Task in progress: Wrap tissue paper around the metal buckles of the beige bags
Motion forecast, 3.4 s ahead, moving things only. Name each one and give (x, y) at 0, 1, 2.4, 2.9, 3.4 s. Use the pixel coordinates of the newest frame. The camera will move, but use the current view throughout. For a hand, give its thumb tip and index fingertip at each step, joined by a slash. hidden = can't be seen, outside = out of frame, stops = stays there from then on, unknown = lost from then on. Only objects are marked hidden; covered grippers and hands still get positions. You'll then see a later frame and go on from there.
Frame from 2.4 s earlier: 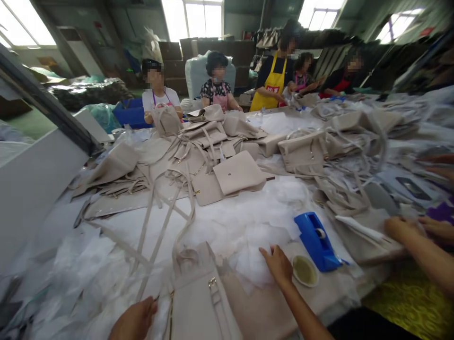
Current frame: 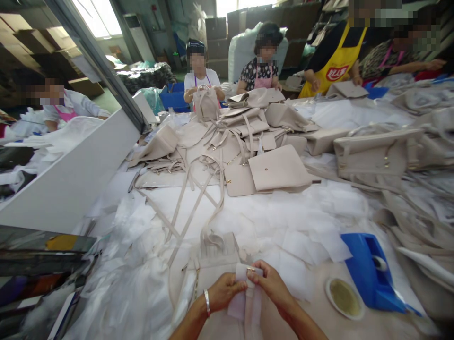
white tissue paper piece: (247, 288) (247, 288) hidden hidden (268, 297)
right hand: (249, 273)/(253, 275) (255, 278)/(245, 278) outside/(405, 329) (386, 319)/(407, 338) (270, 289)/(265, 300)

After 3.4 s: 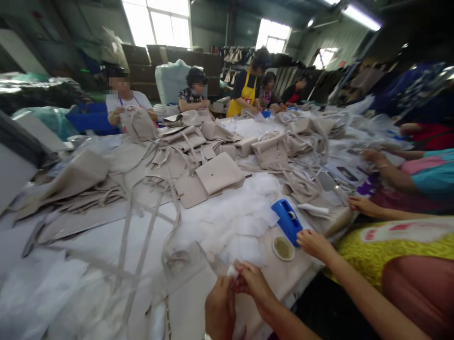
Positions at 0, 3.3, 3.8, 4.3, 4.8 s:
beige bag with buckled straps: (193, 302) (207, 274) (202, 298) (198, 292) (192, 287)
white tissue paper piece: (233, 274) (239, 273) (234, 274) (231, 273) (219, 280)
left hand: (231, 287)/(236, 284) (245, 268)/(240, 271) (242, 269)/(238, 269) (234, 270)/(235, 271) (223, 263)/(227, 262)
right hand: (232, 266)/(232, 278) (316, 247)/(319, 252) (241, 267)/(240, 274) (237, 269)/(237, 262) (227, 264)/(222, 264)

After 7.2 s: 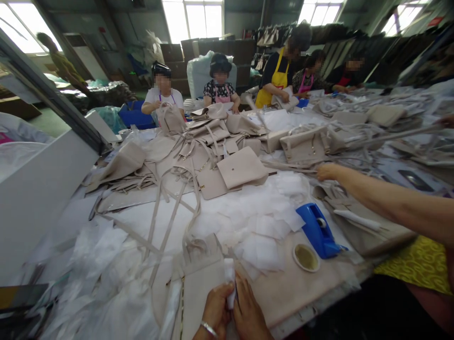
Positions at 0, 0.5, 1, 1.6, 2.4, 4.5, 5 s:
beige bag with buckled straps: (202, 288) (202, 285) (200, 294) (202, 300) (203, 294) hidden hidden
right hand: (236, 299)/(234, 274) (235, 293)/(234, 279) (230, 295)/(230, 288) (238, 301)/(235, 283) (233, 285)/(235, 283) unknown

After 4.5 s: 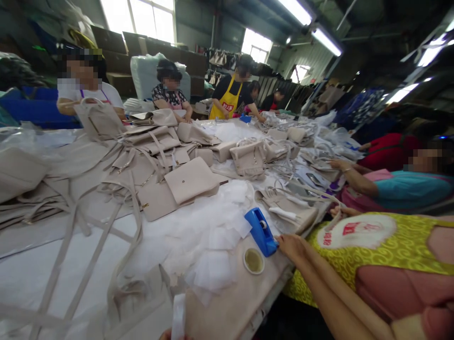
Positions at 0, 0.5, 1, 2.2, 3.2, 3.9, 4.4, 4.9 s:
white tissue paper piece: hidden hidden (173, 330) (169, 332) (179, 321) (169, 335) (169, 334) (172, 328)

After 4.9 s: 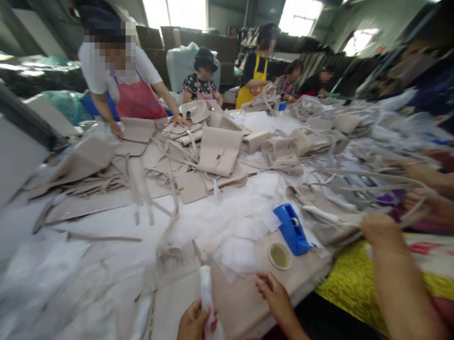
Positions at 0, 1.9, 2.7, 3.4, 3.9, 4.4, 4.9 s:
beige bag with buckled straps: (176, 302) (157, 300) stops
left hand: (216, 306)/(213, 303) outside outside outside outside outside outside
right hand: (261, 284)/(256, 278) (181, 225)/(186, 221) outside outside outside outside outside

